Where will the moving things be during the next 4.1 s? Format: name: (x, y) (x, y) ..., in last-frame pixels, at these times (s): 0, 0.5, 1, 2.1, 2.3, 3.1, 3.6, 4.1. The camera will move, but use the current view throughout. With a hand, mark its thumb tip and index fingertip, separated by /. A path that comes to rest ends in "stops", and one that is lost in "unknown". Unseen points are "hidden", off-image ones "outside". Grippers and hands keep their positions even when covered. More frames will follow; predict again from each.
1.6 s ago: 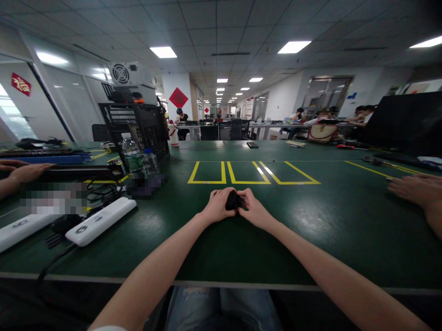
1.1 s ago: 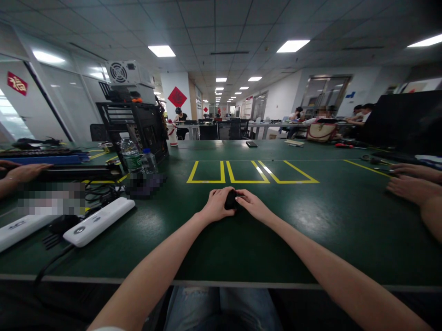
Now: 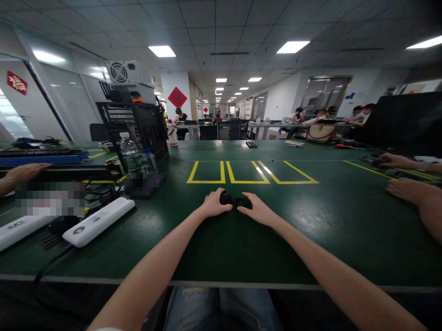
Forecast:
black computer mouse: (227, 198) (229, 199) (166, 218) (184, 203) (213, 196) (220, 200) stops
left hand: (232, 206)/(227, 193) (234, 207)/(229, 193) (172, 229)/(176, 209) (188, 217)/(191, 196) (218, 209)/(219, 189) (226, 211)/(226, 191) stops
right hand: (240, 207)/(241, 193) (238, 208)/(237, 200) (169, 225)/(170, 216) (189, 207)/(188, 201) (218, 202)/(216, 194) (226, 201)/(224, 195) (226, 197)/(225, 196) (225, 203)/(224, 195)

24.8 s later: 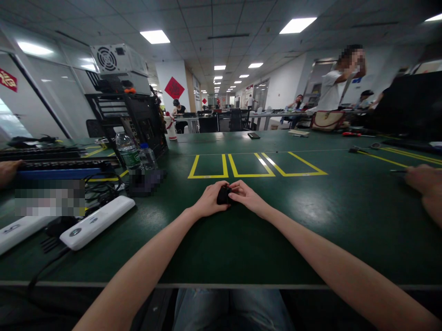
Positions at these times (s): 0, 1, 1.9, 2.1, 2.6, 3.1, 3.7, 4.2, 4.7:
left hand: (228, 206)/(231, 185) (228, 204)/(231, 183) (227, 200)/(230, 181) (228, 202)/(230, 183) (228, 205)/(230, 184) (228, 205)/(230, 184) (228, 205)/(230, 184) (229, 202)/(227, 184) (224, 213)/(223, 193)

